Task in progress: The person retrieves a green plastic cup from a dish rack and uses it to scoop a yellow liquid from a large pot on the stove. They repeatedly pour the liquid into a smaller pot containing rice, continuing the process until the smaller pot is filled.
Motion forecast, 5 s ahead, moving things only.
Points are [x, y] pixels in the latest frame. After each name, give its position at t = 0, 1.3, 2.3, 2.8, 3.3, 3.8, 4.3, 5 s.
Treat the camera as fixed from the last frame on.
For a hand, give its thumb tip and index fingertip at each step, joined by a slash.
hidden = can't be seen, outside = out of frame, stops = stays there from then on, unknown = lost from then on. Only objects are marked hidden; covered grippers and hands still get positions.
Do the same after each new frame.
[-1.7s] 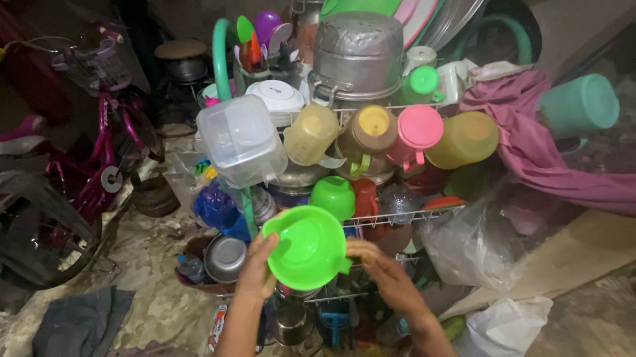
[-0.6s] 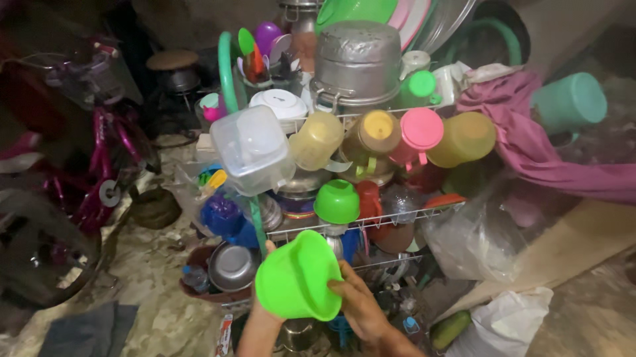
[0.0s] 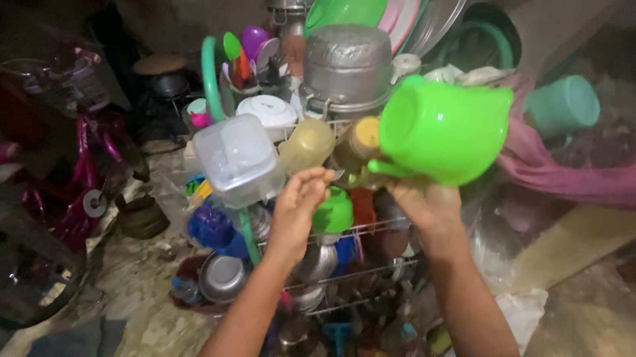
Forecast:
green plastic measuring cup: [442, 131] hidden [300, 62] [298, 61] [336, 4] [371, 115] [346, 264] [277, 336]
small aluminum pot with two handles: [347, 69] hidden [252, 76] [252, 57] [233, 1] [179, 118] [207, 307] outside
right hand: [428, 144]/[403, 135] [311, 70]/[297, 70] [306, 79]/[293, 80] [304, 73]/[296, 70] [330, 35]/[314, 27] [344, 109]/[332, 113] [321, 241]/[319, 246] [256, 332]/[239, 352]

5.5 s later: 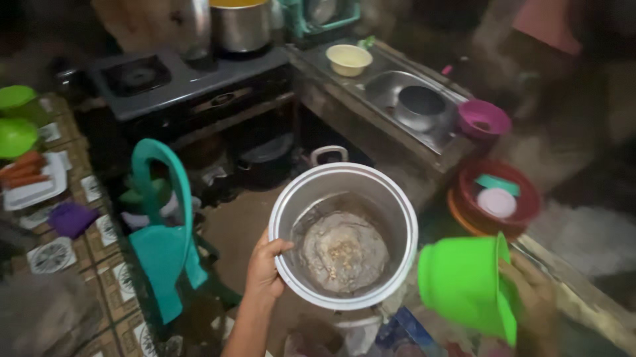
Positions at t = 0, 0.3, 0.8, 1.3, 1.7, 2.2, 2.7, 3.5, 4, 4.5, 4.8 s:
green plastic measuring cup: [465, 284] [389, 207] [281, 200] [209, 161] [173, 141] [163, 122] [147, 107] [139, 102] [151, 80] stops
small aluminum pot with two handles: [343, 236] [275, 232] [222, 214] [164, 153] [137, 125] [137, 104] [120, 88] [104, 84] [125, 87] [141, 60] [141, 60]
large metal lid with black knob: [197, 28] [197, 28] [197, 28] [197, 28] [197, 28] [197, 28] outside outside outside outside outside
left hand: [290, 247]/[290, 217] [238, 261]/[224, 230] [194, 244]/[187, 231] [140, 187]/[137, 179] [115, 164]/[112, 158] [117, 149]/[106, 145] [103, 134]/[92, 131] [94, 121]/[89, 116] [110, 108]/[105, 107] [104, 110]/[104, 112] [84, 61]/[81, 60]
right hand: [497, 276]/[492, 264] [416, 212]/[402, 206] [296, 176]/[296, 174] [218, 135]/[219, 133] [181, 120]/[185, 113] [148, 67]/[146, 58] [108, 55]/[111, 57] [77, 23]/[80, 24] [22, 25]/[12, 15] outside outside

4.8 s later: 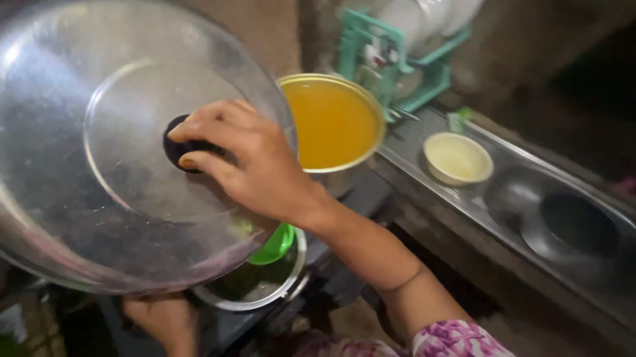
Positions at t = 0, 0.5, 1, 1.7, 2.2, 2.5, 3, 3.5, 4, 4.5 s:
green plastic measuring cup: [273, 246] [273, 246] [273, 246] [273, 246] [273, 246] [273, 246] [273, 246] [273, 246] [273, 246] [260, 236]
small aluminum pot with two handles: [252, 273] [252, 273] [252, 273] [252, 273] [252, 273] [252, 273] [252, 273] [252, 273] [252, 273] [240, 251]
large metal lid with black knob: [139, 144] [427, 115] [510, 166] [473, 176] [462, 168] stops
left hand: [167, 266]/[158, 260] [367, 197]/[362, 165] [453, 178]/[445, 155] [443, 175]/[434, 153] [439, 171]/[428, 150] [437, 167]/[425, 147] [437, 171]/[424, 149] [419, 196]/[409, 179] [234, 294]/[191, 303] [214, 292]/[198, 287]
right hand: [192, 160]/[183, 136] [484, 123]/[489, 104] [533, 156]/[538, 147] [475, 163]/[475, 158] [460, 155]/[460, 151] [458, 151]/[459, 146] [452, 156]/[456, 146] [411, 182]/[407, 173] [337, 231]/[329, 214] [299, 221]/[288, 208]

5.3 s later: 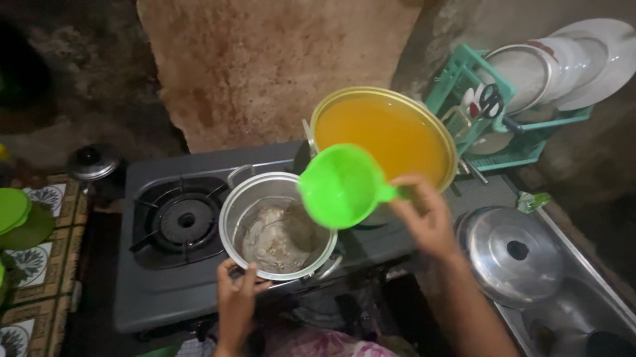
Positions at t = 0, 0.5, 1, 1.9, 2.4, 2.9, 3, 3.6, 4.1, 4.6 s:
green plastic measuring cup: [342, 186] [417, 145] [397, 163] [401, 162] [365, 188] [309, 220] [309, 221] [313, 220] [316, 219] [318, 219]
left hand: [253, 265]/[242, 259] [250, 243]/[230, 227] [255, 242]/[230, 223] [281, 291]/[235, 221] [280, 292]/[229, 223] [277, 291]/[224, 221] [277, 292]/[223, 221] [275, 291]/[222, 224] [274, 290]/[222, 219] [219, 251]/[199, 236]
right hand: [392, 204]/[391, 187] [414, 176]/[416, 166] [407, 173]/[409, 169] [450, 160]/[449, 155] [425, 182]/[422, 173] [357, 211]/[357, 205] stops

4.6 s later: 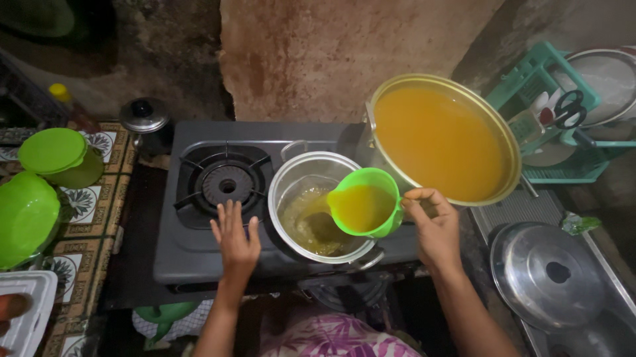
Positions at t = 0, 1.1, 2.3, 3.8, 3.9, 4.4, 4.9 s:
green plastic measuring cup: [365, 203] [364, 208] [365, 210] [355, 203] [354, 198] [399, 168] [508, 140]
left hand: [255, 219]/[238, 202] [264, 221]/[244, 202] [263, 222]/[246, 204] [265, 221]/[249, 204] [265, 221]/[248, 203] [264, 220]/[254, 206] [262, 221]/[252, 207]
right hand: [405, 201]/[407, 197] [403, 207]/[404, 203] [396, 213]/[397, 207] [353, 239]/[351, 233] [353, 244]/[349, 238] [448, 193]/[456, 187] [486, 172]/[482, 164]

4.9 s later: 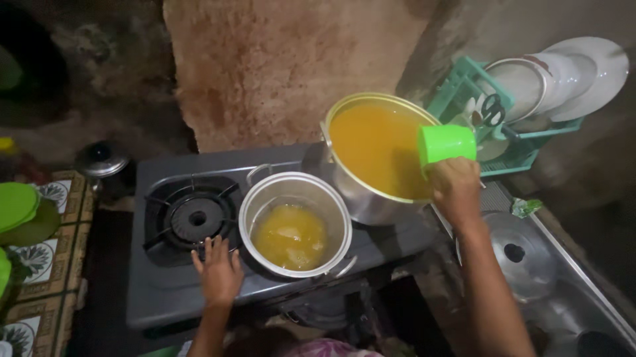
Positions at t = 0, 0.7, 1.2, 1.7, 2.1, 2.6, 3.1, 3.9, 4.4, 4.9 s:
green plastic measuring cup: [446, 147] [407, 169] [393, 173] [405, 164] [412, 171] [376, 204] [350, 215] [349, 210] [348, 210] [343, 211]
left hand: [236, 252]/[225, 240] [236, 252]/[227, 241] [232, 252]/[224, 245] [222, 241]/[218, 231] [262, 228]/[244, 208] [266, 228]/[250, 206] [266, 230]/[251, 209] [265, 229]/[249, 209] [265, 230]/[245, 205] [264, 230]/[241, 206]
right hand: [433, 177]/[428, 170] [410, 177]/[410, 171] [422, 163]/[422, 157] [446, 163]/[450, 156] [459, 179]/[463, 171] [425, 209]/[430, 200] [392, 216]/[398, 211] [388, 209]/[394, 204] [383, 209]/[387, 205] [374, 212]/[376, 208]

